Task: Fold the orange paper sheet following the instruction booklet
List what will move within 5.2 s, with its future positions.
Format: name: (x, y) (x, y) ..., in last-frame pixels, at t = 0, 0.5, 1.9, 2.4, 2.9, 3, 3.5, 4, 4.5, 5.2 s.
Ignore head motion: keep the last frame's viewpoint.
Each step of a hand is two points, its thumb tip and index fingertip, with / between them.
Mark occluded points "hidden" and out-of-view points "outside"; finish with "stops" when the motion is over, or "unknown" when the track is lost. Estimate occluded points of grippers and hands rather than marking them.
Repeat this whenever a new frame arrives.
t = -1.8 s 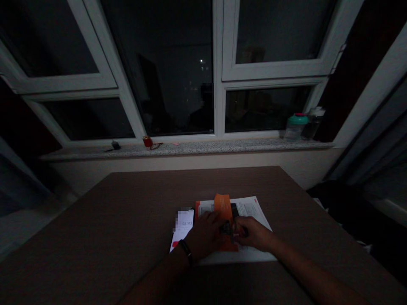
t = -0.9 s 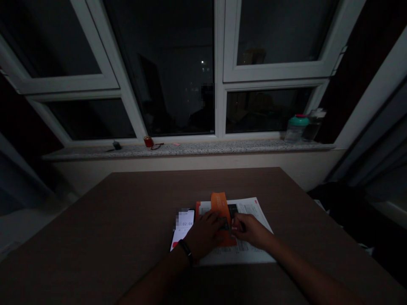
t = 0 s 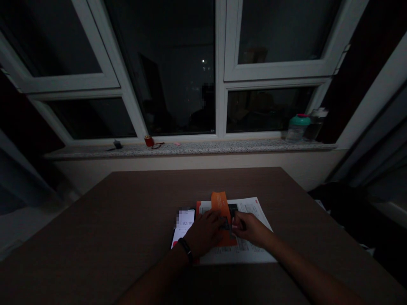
left hand: (221, 236)/(227, 222) (220, 237)/(227, 221) (221, 236)/(227, 221) (220, 236)/(228, 222) (225, 242)/(235, 238) (226, 243)/(235, 239) (228, 242)/(234, 243) (226, 242)/(231, 241) (228, 243)/(230, 243) (228, 241)/(231, 238)
right hand: (234, 231)/(237, 228) (238, 244)/(242, 237) (237, 238)/(238, 238) (238, 221)/(238, 222) (237, 228)/(237, 228) (237, 232)/(237, 232) (235, 234)/(235, 239) (239, 221)/(239, 223) (236, 233)/(238, 236) (237, 232)/(237, 237)

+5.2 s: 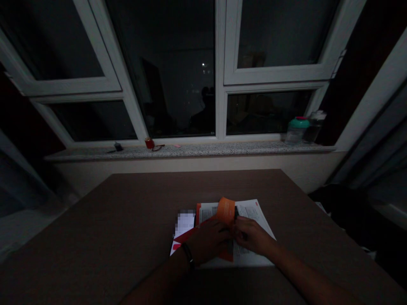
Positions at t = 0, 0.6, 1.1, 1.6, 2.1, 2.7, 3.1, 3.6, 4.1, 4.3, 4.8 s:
orange paper sheet: (221, 228) (221, 228) (221, 232) (221, 231) (220, 231) (221, 238) (221, 237) (221, 237) (220, 240) stops
left hand: (228, 244)/(231, 241) (227, 244)/(233, 238) (228, 247)/(232, 242) (227, 247)/(233, 237) (227, 245)/(231, 234) (230, 255)/(234, 242) (229, 255)/(232, 245) (230, 253)/(232, 244) (227, 260)/(235, 240) (232, 256)/(233, 243) (231, 257)/(233, 238)
right hand: (237, 235)/(238, 240) (237, 218)/(239, 220) (236, 232)/(239, 236) (236, 218)/(240, 220) (236, 222)/(239, 221) (235, 230)/(238, 232) (238, 223)/(238, 229) (239, 222)/(240, 226) (238, 226)/(237, 229) (237, 233)/(237, 237) (238, 221)/(239, 224)

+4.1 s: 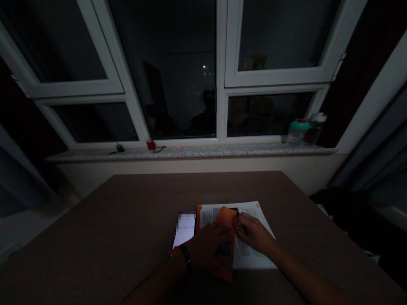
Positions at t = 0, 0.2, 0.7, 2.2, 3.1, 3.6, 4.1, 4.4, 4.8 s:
orange paper sheet: (221, 242) (221, 243) (221, 243) (219, 251) (218, 256) (218, 258) (217, 257) (218, 257) (219, 250)
right hand: (239, 228)/(238, 231) (238, 235)/(238, 240) (239, 223)/(240, 226) (241, 219)/(241, 223) (238, 228)/(238, 233) (243, 218)/(242, 223) (238, 225)/(237, 231) (242, 219)/(240, 224) (238, 230)/(238, 235)

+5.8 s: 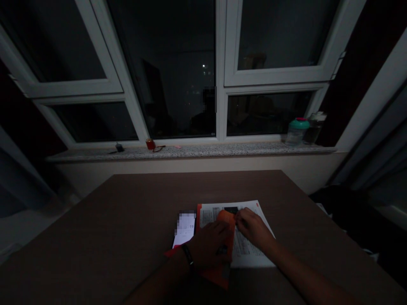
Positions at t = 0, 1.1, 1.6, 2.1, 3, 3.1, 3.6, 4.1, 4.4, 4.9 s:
orange paper sheet: (219, 247) (220, 240) (221, 235) (221, 234) (221, 230) (221, 230) (221, 230) (221, 230) (221, 227) (220, 226)
left hand: (233, 263)/(235, 236) (231, 261)/(233, 224) (230, 252)/(231, 233) (230, 251)/(230, 236) (229, 252)/(232, 230) (229, 251)/(233, 230) (228, 250)/(232, 229) (229, 256)/(232, 228) (226, 244)/(228, 228) (228, 249)/(232, 229)
right hand: (240, 220)/(239, 224) (238, 226)/(239, 232) (238, 224)/(239, 228) (239, 221)/(240, 226) (239, 225)/(242, 229) (239, 223)/(241, 226) (236, 230)/(239, 229) (235, 234)/(239, 233) (236, 229)/(238, 227) (236, 229)/(239, 228)

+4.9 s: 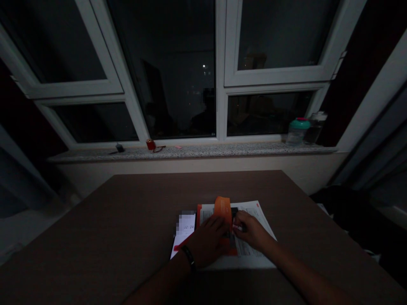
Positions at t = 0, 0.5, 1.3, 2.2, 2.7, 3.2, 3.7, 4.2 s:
orange paper sheet: (221, 226) (219, 224) (220, 222) (220, 222) (222, 233) (222, 237) (221, 241) (220, 242)
left hand: (228, 249)/(232, 229) (226, 244)/(232, 228) (228, 246)/(231, 226) (229, 247)/(231, 227) (228, 246)/(231, 237) (218, 231)/(220, 217) (221, 243)/(233, 218) (231, 251)/(235, 220)
right hand: (237, 229)/(239, 229) (236, 231)/(237, 231) (236, 232)/(238, 231) (238, 248)/(241, 245) (239, 230)/(238, 228) (237, 233)/(235, 231) (239, 223)/(235, 221) (243, 227)/(228, 217)

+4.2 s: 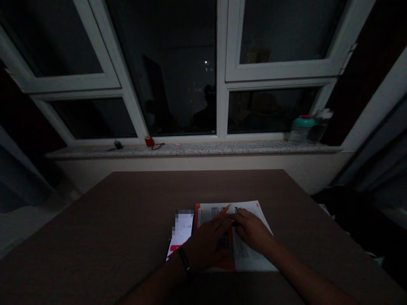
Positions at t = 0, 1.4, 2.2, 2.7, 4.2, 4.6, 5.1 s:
orange paper sheet: (218, 243) (226, 269) (224, 271) (225, 271) (227, 273) (225, 273) (223, 273)
left hand: (229, 253)/(234, 221) (224, 244)/(228, 226) (224, 253)/(234, 235) (223, 235)/(226, 231) (220, 235)/(221, 238) stops
right hand: (242, 228)/(226, 218) (240, 231)/(241, 227) (236, 232)/(232, 224) (238, 227)/(235, 227) (230, 238)/(227, 239) (232, 237)/(225, 234) (230, 237)/(228, 237)

